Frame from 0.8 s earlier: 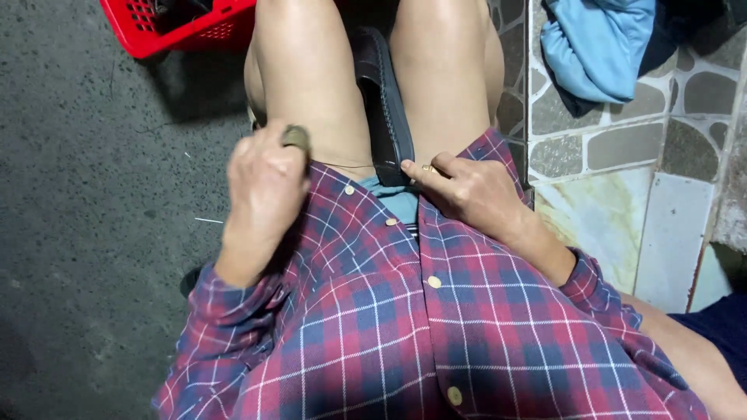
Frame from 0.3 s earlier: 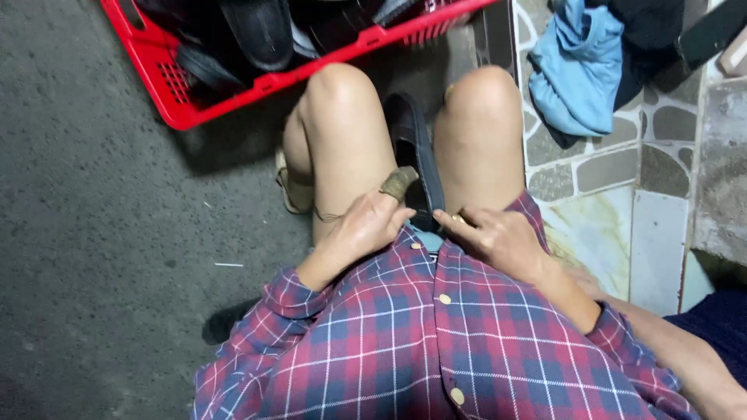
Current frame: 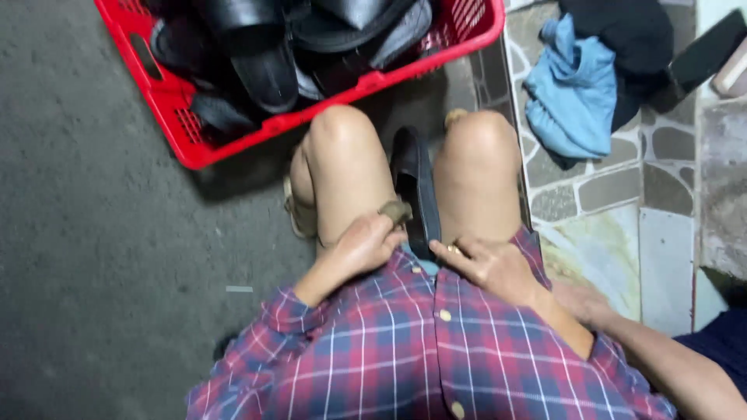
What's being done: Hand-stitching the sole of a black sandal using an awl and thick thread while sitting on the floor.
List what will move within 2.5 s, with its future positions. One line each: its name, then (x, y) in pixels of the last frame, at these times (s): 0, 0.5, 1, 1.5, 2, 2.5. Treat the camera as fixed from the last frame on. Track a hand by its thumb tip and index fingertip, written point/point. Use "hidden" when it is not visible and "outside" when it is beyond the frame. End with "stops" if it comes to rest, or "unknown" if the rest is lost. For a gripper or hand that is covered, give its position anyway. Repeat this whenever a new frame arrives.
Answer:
black sandal: (416, 194) (385, 189) (399, 181) (396, 175) (388, 173) (383, 181)
thick dark thread: (328, 245) (301, 268) (316, 243) (325, 221) (316, 224) (308, 235)
stitching awl: (453, 249) (430, 236) (435, 225) (430, 224) (431, 219) (426, 231)
left hand: (417, 235)/(396, 235) (383, 226)/(374, 234) (400, 243)/(380, 243) (394, 244)/(375, 248) (398, 250)/(400, 241) (387, 238)/(385, 223)
right hand: (457, 255)/(431, 246) (428, 241)/(404, 237) (431, 233)/(419, 220) (433, 232)/(417, 221) (427, 228)/(412, 222) (427, 238)/(405, 230)

